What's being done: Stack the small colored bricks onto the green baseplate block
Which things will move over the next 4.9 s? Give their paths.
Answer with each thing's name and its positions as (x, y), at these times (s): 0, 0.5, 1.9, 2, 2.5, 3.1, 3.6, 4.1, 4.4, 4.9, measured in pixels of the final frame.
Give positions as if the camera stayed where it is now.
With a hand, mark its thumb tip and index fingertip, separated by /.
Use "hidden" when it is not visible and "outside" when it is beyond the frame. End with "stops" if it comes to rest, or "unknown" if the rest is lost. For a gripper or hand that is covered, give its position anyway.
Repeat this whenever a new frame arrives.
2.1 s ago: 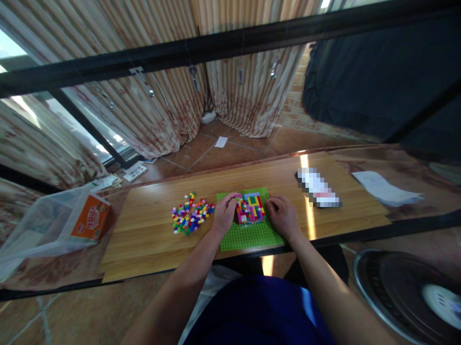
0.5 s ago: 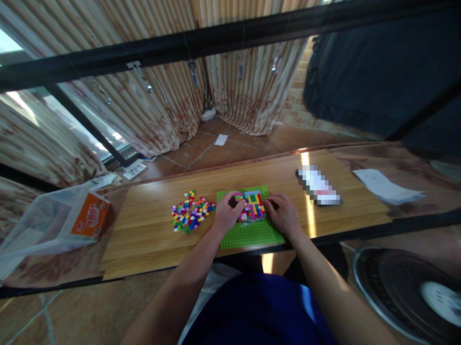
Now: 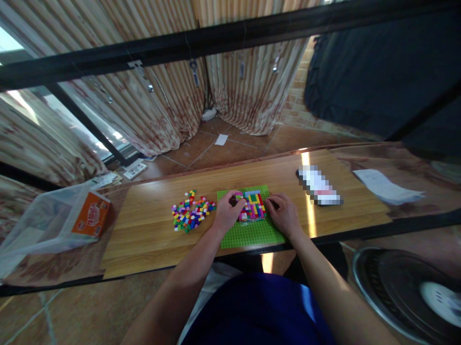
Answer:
small red brick: hidden hidden hidden hidden hidden hidden (212, 203) (231, 197) (240, 195) (242, 196)
left hand: (243, 201)/(243, 197) (244, 201)/(243, 197) (251, 215)/(242, 195) (250, 214)/(242, 194) (206, 215)/(210, 211) (213, 206)/(215, 206) (213, 205)/(215, 206) (233, 200)/(233, 200) (241, 195)/(243, 196) (242, 196)/(244, 197)

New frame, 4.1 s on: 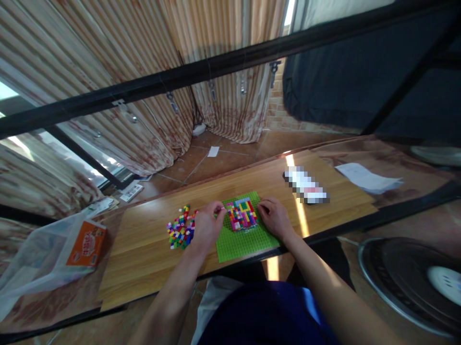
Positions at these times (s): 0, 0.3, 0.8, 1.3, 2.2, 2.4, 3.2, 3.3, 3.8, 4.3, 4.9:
small red brick: (222, 208) (230, 205) (233, 205) (231, 205) (231, 205) (231, 206) (229, 205) (229, 205) (229, 205) hidden hidden
left hand: (224, 210)/(225, 211) (231, 205)/(234, 206) (233, 205)/(235, 206) (233, 206)/(232, 200) (236, 207)/(235, 203) (237, 208)/(235, 202) (226, 200)/(230, 200) (211, 199)/(216, 196) (216, 215)/(218, 212) (215, 217)/(220, 216) (216, 219)/(220, 217)

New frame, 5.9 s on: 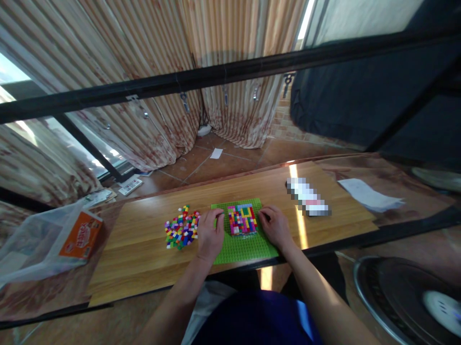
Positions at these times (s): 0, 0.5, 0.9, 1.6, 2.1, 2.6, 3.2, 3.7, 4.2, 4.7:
small purple brick: (222, 213) (236, 207) (236, 209) (235, 208) (235, 208) (236, 207) (237, 208) hidden hidden hidden
small colored brick: hidden hidden hidden hidden hidden hidden hidden hidden (200, 222) (217, 214)
left hand: (222, 216)/(224, 215) (236, 210)/(239, 210) (236, 211)/(239, 210) (236, 211)/(239, 206) (237, 211)/(240, 207) (238, 207)/(240, 206) (238, 206)/(240, 208) (231, 212)/(232, 207) (201, 230)/(205, 228) (218, 216)/(222, 216)

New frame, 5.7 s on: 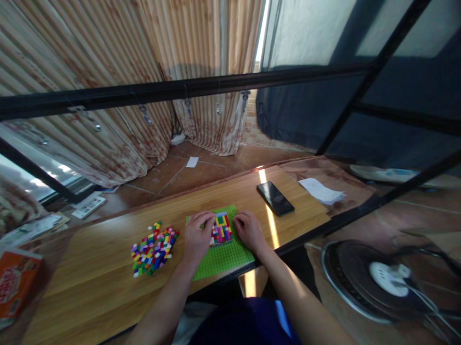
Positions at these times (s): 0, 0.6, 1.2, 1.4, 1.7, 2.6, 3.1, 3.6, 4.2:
left hand: (213, 218)/(216, 217) (213, 219)/(217, 217) (213, 218)/(214, 214) (213, 219)/(214, 213) (213, 219)/(215, 214) (217, 215)/(216, 214) (217, 214)/(212, 208) (215, 216)/(214, 210) (173, 241)/(177, 238)

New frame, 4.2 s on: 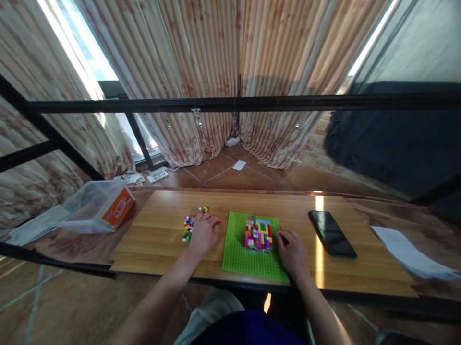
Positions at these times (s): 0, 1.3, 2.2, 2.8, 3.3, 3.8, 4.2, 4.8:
small green brick: (218, 223) (260, 221) (258, 222) (258, 221) hidden hidden hidden hidden
small blue brick: hidden hidden hidden hidden hidden (200, 238) (199, 241) (197, 248)
left hand: (216, 225)/(219, 225) (261, 226)/(264, 228) (257, 221)/(260, 222) (258, 221)/(261, 222) (254, 221)/(254, 217) (202, 238)/(206, 235) (203, 240)/(204, 238) (197, 250)/(201, 245)

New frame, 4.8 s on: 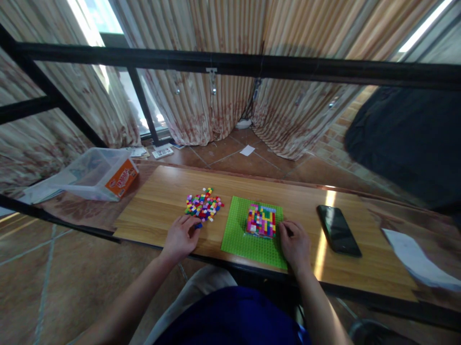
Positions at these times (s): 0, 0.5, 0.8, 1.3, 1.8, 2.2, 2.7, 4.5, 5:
small pale pink brick: hidden hidden (205, 209) (229, 212) (268, 211) (270, 209) (269, 210) hidden hidden
left hand: (198, 228)/(202, 223) (203, 224)/(206, 221) (207, 214)/(208, 210) (230, 214)/(232, 214) (268, 212)/(269, 216) (271, 212)/(271, 215) (268, 210)/(272, 213) unknown

